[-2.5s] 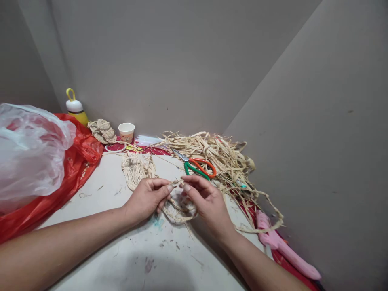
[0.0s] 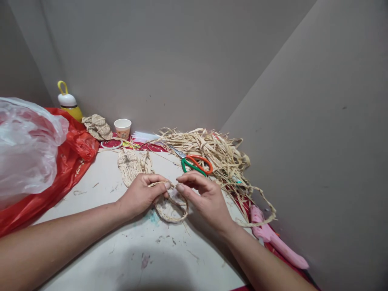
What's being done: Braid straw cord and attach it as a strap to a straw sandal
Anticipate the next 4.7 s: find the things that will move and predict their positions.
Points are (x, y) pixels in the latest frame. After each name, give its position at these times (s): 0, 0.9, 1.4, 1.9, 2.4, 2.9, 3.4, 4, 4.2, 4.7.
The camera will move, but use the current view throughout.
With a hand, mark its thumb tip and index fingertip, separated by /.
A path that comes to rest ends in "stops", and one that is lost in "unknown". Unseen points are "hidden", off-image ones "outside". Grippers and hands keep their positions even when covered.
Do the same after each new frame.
braided straw cord: (172, 200) (171, 199) (175, 198) (173, 199) (169, 196) (170, 200) (170, 200) (170, 202) (171, 209) (173, 195)
left hand: (173, 184)/(172, 192) (167, 177)/(164, 189) (170, 183)/(172, 186) (170, 184)/(167, 189) (169, 187)/(173, 189) (170, 196)/(176, 203) (170, 192)/(174, 199) (168, 200)/(175, 205) (165, 201)/(166, 208) (170, 179)/(169, 187)
right hand: (179, 185)/(179, 184) (193, 173)/(191, 179) (179, 185)/(177, 188) (187, 181)/(183, 175) (175, 192)/(174, 193) (176, 195)/(177, 205) (179, 195)/(182, 205) (176, 201)/(179, 211) (177, 211)/(179, 219) (187, 180)/(192, 165)

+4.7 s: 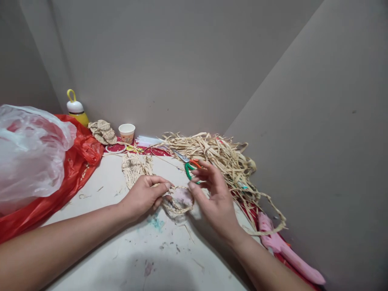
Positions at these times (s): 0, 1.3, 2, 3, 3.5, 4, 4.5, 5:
braided straw cord: (178, 200) (178, 196) (175, 199) (177, 207) (179, 206) (185, 206) stops
left hand: (174, 184)/(174, 193) (176, 184)/(176, 190) (177, 186)/(174, 197) (177, 194)/(180, 203) (178, 191)/(176, 204) (183, 201)/(181, 212) (179, 198)/(178, 214) (181, 205)/(177, 217)
right hand: (192, 185)/(196, 170) (182, 198)/(178, 195) (181, 199)/(178, 202) (181, 199)/(179, 189) (182, 198)/(180, 197) (190, 198)/(189, 195) (185, 202)/(182, 197) (186, 201)/(183, 197)

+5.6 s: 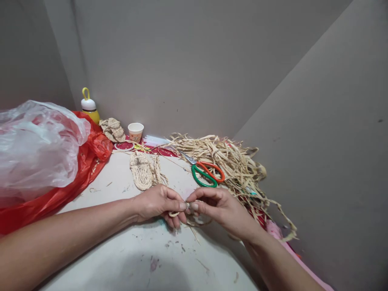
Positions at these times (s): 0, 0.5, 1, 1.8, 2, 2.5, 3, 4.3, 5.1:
braided straw cord: (189, 213) (194, 207) (190, 210) (191, 210) (195, 215) (204, 216) (210, 221) (185, 212) (193, 207)
left hand: (192, 206)/(186, 216) (192, 203)/(187, 215) (194, 204)/(192, 216) (187, 203)/(190, 214) (191, 219)/(192, 219) (207, 231)/(199, 219) (204, 224)/(195, 236) (191, 221)/(184, 217) (179, 205)/(172, 200)
right hand: (191, 205)/(188, 202) (193, 197)/(194, 201) (195, 203)/(192, 201) (198, 205)/(196, 207) (200, 210)/(197, 212) (211, 210)/(204, 209) (211, 212)/(202, 208) (189, 215)/(186, 215) (225, 172)/(224, 156)

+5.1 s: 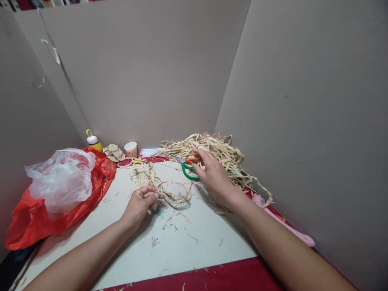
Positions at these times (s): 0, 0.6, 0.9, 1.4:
pink hot glue gun: (271, 213) (271, 213) (271, 213) (262, 213)
right hand: (194, 164)/(191, 153) (206, 153)/(205, 156) (237, 168)/(241, 173) (277, 224)/(270, 222)

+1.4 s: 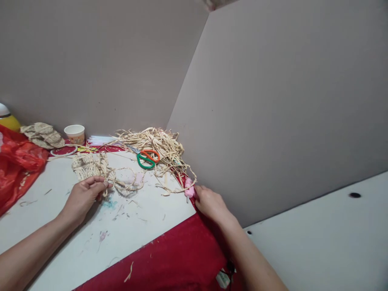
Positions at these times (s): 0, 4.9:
braided straw cord: (123, 184) (113, 181)

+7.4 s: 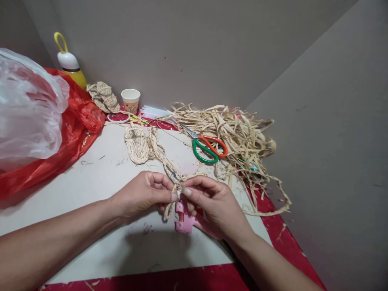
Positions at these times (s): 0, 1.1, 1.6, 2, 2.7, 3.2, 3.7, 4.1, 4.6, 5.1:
braided straw cord: (179, 182) (182, 184) (181, 184) (183, 187) (182, 184) (181, 185) (182, 189) (189, 187) stops
left hand: (186, 198)/(175, 196) (181, 193)/(177, 193) (181, 196)/(176, 194) (183, 199)/(179, 198) (184, 197)/(177, 195) (184, 196)/(176, 195) (184, 201)/(177, 199) (177, 178)/(179, 190) (182, 196)/(186, 205) (186, 194)/(184, 192)
right hand: (184, 192)/(185, 189) (187, 188)/(189, 189) (184, 188)/(184, 188) (186, 192)/(187, 192) (181, 193)/(181, 197) (185, 193)/(182, 205) (187, 195)/(182, 185) (195, 185)/(196, 186) (198, 183)/(199, 180) (193, 187)/(193, 189)

